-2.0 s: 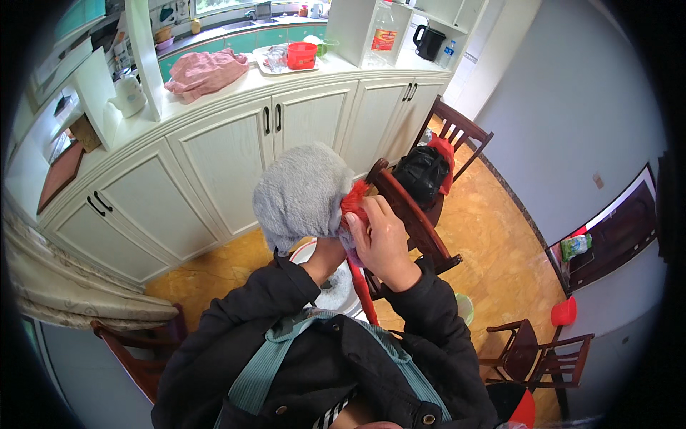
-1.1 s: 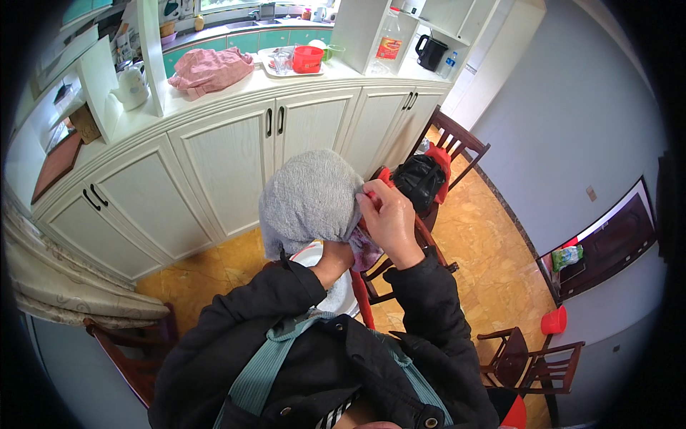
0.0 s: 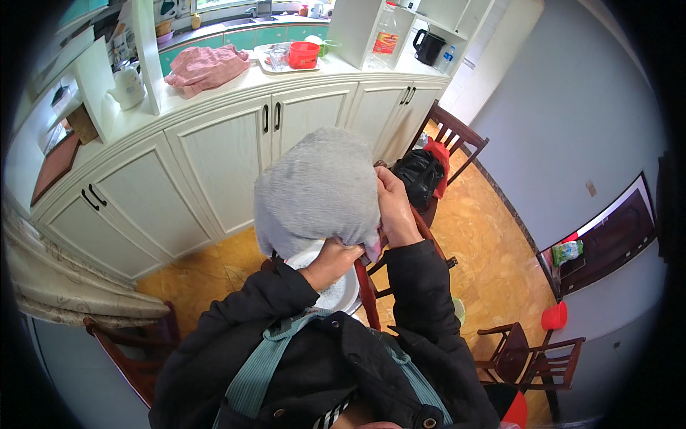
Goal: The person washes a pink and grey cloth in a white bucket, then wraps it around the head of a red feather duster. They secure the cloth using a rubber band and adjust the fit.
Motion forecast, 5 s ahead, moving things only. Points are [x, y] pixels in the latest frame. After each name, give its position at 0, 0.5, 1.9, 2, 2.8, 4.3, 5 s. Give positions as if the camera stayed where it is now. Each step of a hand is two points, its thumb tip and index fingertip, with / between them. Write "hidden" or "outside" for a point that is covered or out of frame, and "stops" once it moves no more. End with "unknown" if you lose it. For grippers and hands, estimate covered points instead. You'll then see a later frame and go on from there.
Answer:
grey and pink cloth: [318, 193] [305, 195] [320, 191] [320, 191] [315, 188] [370, 160] [341, 175]
red long-handled duster: [366, 287] [358, 284] [364, 287] [364, 287] [361, 273] [381, 253] [369, 286]
left hand: [358, 251]/[367, 240] [354, 231]/[352, 214] [362, 248]/[368, 246] [364, 248]/[369, 247] [362, 232]/[366, 224] [370, 216]/[373, 205] [370, 218]/[378, 210]
right hand: [370, 171]/[364, 180] [358, 197]/[363, 192] [378, 197]/[378, 211] [379, 195]/[378, 208] [369, 209]/[373, 199] [371, 191]/[387, 170] [359, 217]/[381, 190]

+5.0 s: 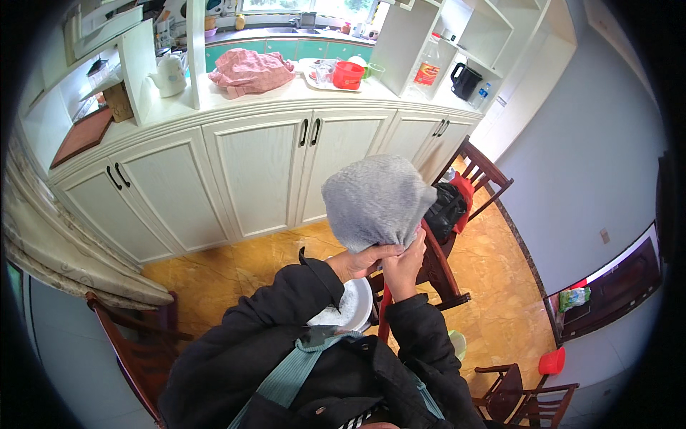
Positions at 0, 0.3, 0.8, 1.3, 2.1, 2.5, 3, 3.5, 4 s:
grey and pink cloth: [377, 202] [365, 208] [363, 216] [360, 215] [346, 212] [347, 212] [338, 214] [332, 214] [343, 216]
red long-handled duster: [386, 311] [381, 315] [378, 301] [374, 298] [360, 302] [362, 307] stops
left hand: [399, 247]/[406, 240] [398, 252]/[408, 247] [388, 263]/[391, 269] [388, 259]/[392, 264] [366, 259]/[364, 265] [365, 260]/[362, 267] [362, 263]/[367, 260] stops
right hand: [388, 244]/[412, 221] [374, 269]/[404, 232] [401, 244]/[391, 242] [400, 227]/[392, 226] [411, 235]/[407, 232] [430, 216]/[425, 215] [385, 247]/[384, 242] [379, 253]/[383, 244] [445, 235]/[445, 235]

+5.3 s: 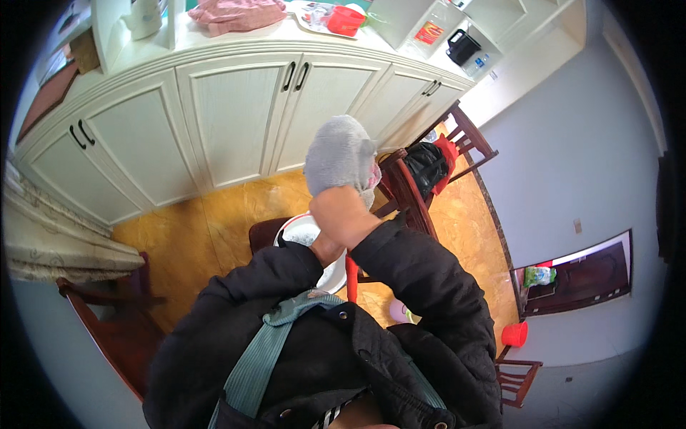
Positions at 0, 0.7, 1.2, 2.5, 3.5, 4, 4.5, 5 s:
grey and pink cloth: [341, 159] [359, 159] [475, 143] [368, 163] [322, 101] [406, 78] [441, 155] [476, 150]
red long-handled duster: [352, 277] [360, 263] [414, 276] [373, 272] [321, 189] [382, 274] [395, 240] [396, 394]
left hand: [343, 217]/[341, 209] [342, 191]/[367, 191] [423, 185]/[455, 198] [353, 186]/[370, 191] [312, 186]/[330, 166] [350, 151]/[376, 143] [390, 186]/[400, 184] [410, 166]/[412, 168]
right hand: [322, 214]/[326, 214] [395, 205]/[383, 206] [430, 171]/[413, 167] [390, 227]/[390, 221] [320, 200]/[338, 183] [347, 225]/[395, 190] [392, 264]/[412, 248] [437, 251]/[455, 235]

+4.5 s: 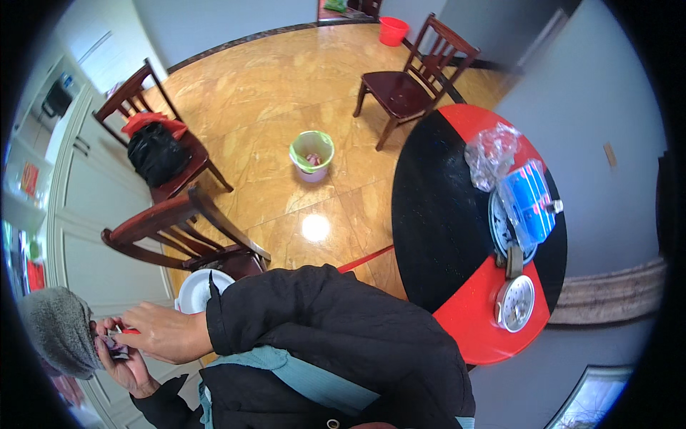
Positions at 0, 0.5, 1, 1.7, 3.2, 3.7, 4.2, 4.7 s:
grey and pink cloth: [62, 332] [46, 280] [59, 262] [106, 205] [115, 257] [119, 269] stops
red long-handled duster: [134, 331] [374, 254] [371, 255] [203, 253] [207, 286] [208, 297] stops
left hand: [99, 343]/[97, 322] [87, 299]/[92, 282] [110, 286]/[116, 269] [251, 348]/[255, 350] [264, 341]/[262, 343] [263, 344]/[262, 346] [264, 345]/[262, 348] [261, 349]/[259, 352]
right hand: [145, 351]/[126, 341] [116, 330]/[108, 283] [108, 304]/[106, 278] [143, 264]/[137, 246] [162, 303]/[147, 289] [167, 316]/[150, 299] stops

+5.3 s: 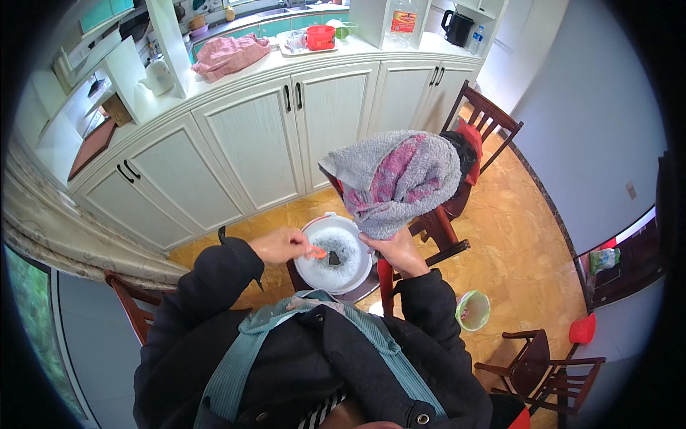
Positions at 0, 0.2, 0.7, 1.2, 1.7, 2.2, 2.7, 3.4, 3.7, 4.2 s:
grey and pink cloth: [393, 180] [393, 170] [393, 163] [399, 169] [361, 170] [363, 158] [339, 155] [323, 161] [315, 162] hidden
red long-handled duster: [386, 279] [383, 278] [380, 269] [386, 272] hidden hidden hidden [360, 265] [350, 259] hidden
orange rubber band: [316, 253] [334, 220] [344, 223] [340, 222] [357, 225] [350, 207] [363, 204] [382, 200] [381, 204] hidden
left hand: [308, 250]/[302, 257] [322, 215]/[334, 227] [339, 218]/[336, 230] [323, 237]/[327, 234] [356, 237]/[364, 226] [365, 229]/[358, 200] [357, 202]/[360, 194] [348, 210]/[354, 194] [341, 207]/[345, 193] unknown
right hand: [359, 239]/[365, 215] [356, 233]/[362, 206] [359, 224]/[362, 203] [362, 219]/[367, 204] [347, 217]/[357, 212] [365, 202]/[379, 186] [349, 225]/[371, 205] [399, 189]/[399, 186] [406, 221]/[419, 220] [342, 184]/[338, 170]

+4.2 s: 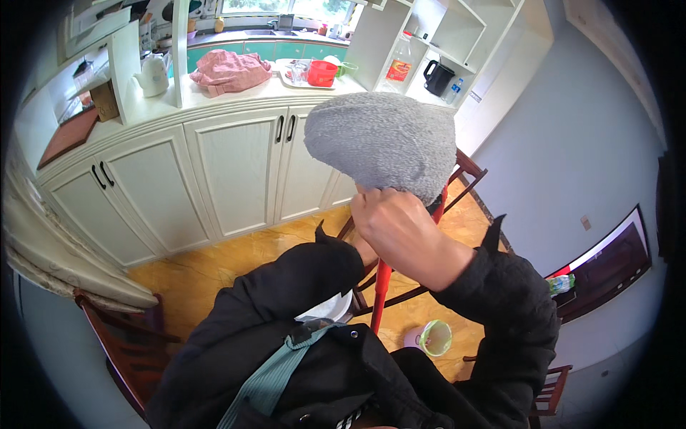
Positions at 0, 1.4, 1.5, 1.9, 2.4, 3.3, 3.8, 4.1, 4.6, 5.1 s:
grey and pink cloth: hidden [396, 189] [392, 187] [395, 184] [393, 194] [390, 192] [385, 191] [390, 194] [379, 201] [377, 201]
red long-handled duster: hidden [388, 288] [387, 287] [388, 286] [386, 290] [385, 324] [386, 318] [383, 315] [379, 310] [374, 306]
orange rubber band: hidden [372, 237] [371, 234] [372, 227] [378, 238] [373, 239] [368, 243] [375, 247] [374, 252] [365, 250]
right hand: [377, 230]/[376, 218] [380, 246]/[357, 205] [383, 248]/[358, 206] [392, 247]/[377, 214] [394, 260]/[390, 237] [377, 262]/[382, 241] [371, 262]/[374, 243] [370, 254]/[374, 251] [375, 253]/[372, 252] [373, 259]/[372, 257]

